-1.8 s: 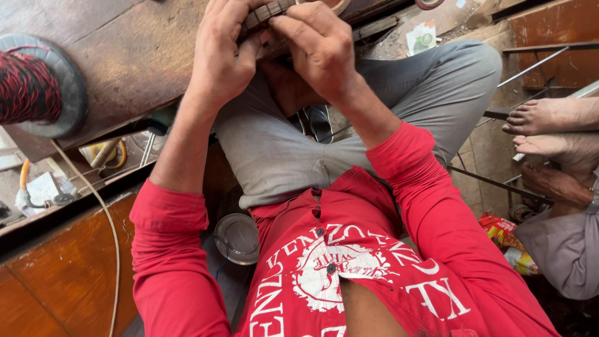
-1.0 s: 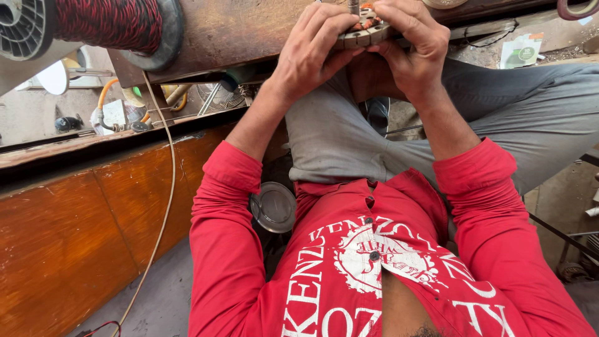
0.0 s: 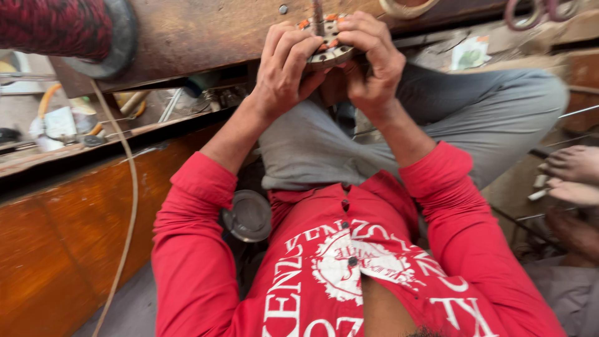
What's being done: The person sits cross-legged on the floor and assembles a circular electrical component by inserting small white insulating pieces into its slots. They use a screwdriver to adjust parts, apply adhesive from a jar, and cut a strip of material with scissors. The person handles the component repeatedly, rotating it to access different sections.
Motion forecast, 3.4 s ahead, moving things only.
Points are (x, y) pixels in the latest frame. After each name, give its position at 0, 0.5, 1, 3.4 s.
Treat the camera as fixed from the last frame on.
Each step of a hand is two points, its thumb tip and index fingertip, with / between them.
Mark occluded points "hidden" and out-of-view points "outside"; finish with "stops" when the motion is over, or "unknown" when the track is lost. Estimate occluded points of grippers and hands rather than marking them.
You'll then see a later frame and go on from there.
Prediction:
round slotted metal stator with copper windings: (324, 43) (336, 32) (337, 18) (330, 27)
left hand: (330, 67)/(319, 40) (332, 45)/(343, 15) (334, 24)/outside (336, 29)/(333, 20)
right hand: (336, 54)/(343, 36) (348, 40)/(352, 11) outside (383, 9)/(388, 25)

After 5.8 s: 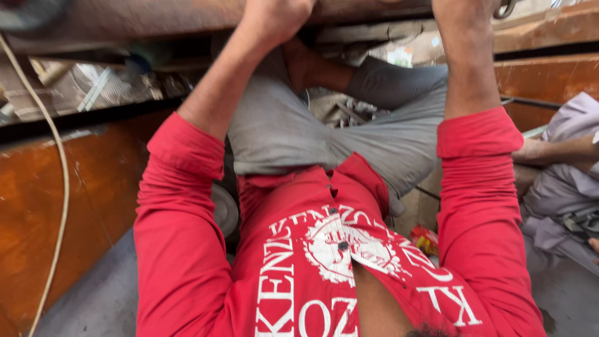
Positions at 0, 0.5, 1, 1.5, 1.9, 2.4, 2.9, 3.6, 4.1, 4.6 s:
round slotted metal stator with copper windings: hidden hidden outside (333, 1) (331, 7) outside outside outside outside outside

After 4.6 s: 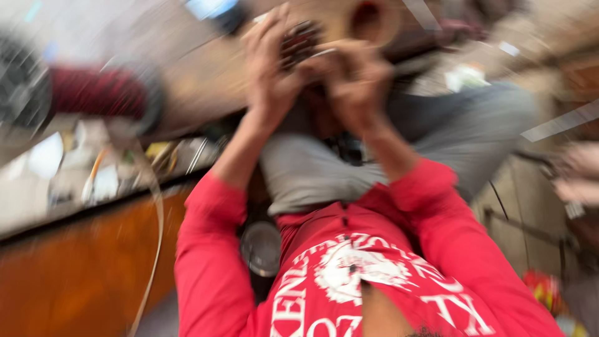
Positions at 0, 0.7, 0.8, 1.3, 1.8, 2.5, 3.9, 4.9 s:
round slotted metal stator with copper windings: (299, 45) (314, 57) (312, 57) (314, 58) (313, 54) (314, 58) stops
small white insulating piece: (324, 52) (329, 63) (324, 64) (323, 65) (321, 60) hidden hidden hidden
left hand: (306, 59)/(290, 34) (314, 69)/(310, 41) (316, 69)/(311, 41) (312, 65)/(312, 46) (314, 64)/(310, 45) (315, 68)/(315, 47) (315, 71)/(314, 57) (319, 76)/(320, 47)
right hand: (331, 59)/(334, 52) (330, 68)/(329, 66) (330, 69)/(328, 67) (330, 69)/(328, 63) (326, 68)/(323, 61) (328, 67)/(326, 60) (337, 68)/(327, 61) (331, 66)/(338, 56)

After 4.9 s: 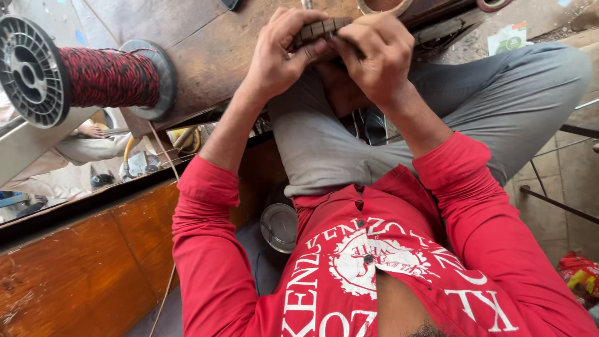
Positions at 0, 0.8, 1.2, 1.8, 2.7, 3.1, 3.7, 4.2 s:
round slotted metal stator with copper windings: (321, 31) (317, 61) (318, 63) (322, 55) (325, 36) (324, 51) (325, 57) (333, 41)
left hand: (324, 52)/(323, 19) (325, 82)/(312, 55) (324, 83)/(312, 56) (330, 72)/(316, 45) (334, 48)/(324, 23) (330, 68)/(317, 42) (334, 72)/(319, 48) (331, 57)/(332, 27)
right hand: (335, 40)/(342, 28) (321, 74)/(325, 47) (324, 72)/(326, 46) (329, 61)/(336, 35) (340, 39)/(346, 35) (331, 60)/(335, 35) (330, 58)/(337, 42) (346, 48)/(344, 24)

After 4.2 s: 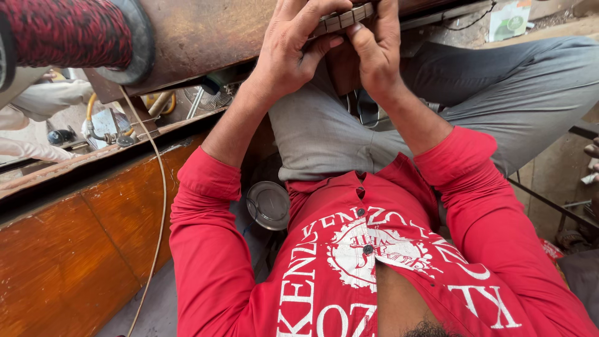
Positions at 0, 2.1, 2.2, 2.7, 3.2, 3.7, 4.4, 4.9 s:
round slotted metal stator with copper windings: (342, 20) (323, 2) (326, 1) outside outside (289, 3) outside (302, 4)
left hand: (338, 38)/(344, 3) (341, 33)/outside (341, 31)/outside (334, 31)/outside (309, 43)/outside (311, 50)/outside (322, 48)/outside (331, 43)/outside
right hand: (355, 27)/outside (305, 23)/outside (302, 17)/outside (294, 12)/outside (277, 26)/outside (275, 28)/outside (381, 53)/(377, 15) (287, 24)/outside

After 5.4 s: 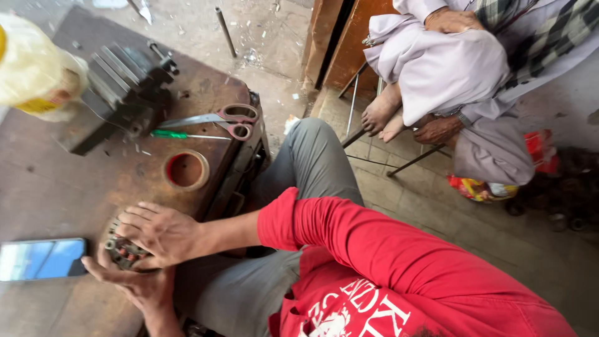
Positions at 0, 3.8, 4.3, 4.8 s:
round slotted metal stator with copper windings: (129, 243) (173, 213) stops
right hand: (139, 266)/(126, 229) (355, 245)/(321, 206) (350, 236)/(312, 215) (240, 195)/(227, 185)

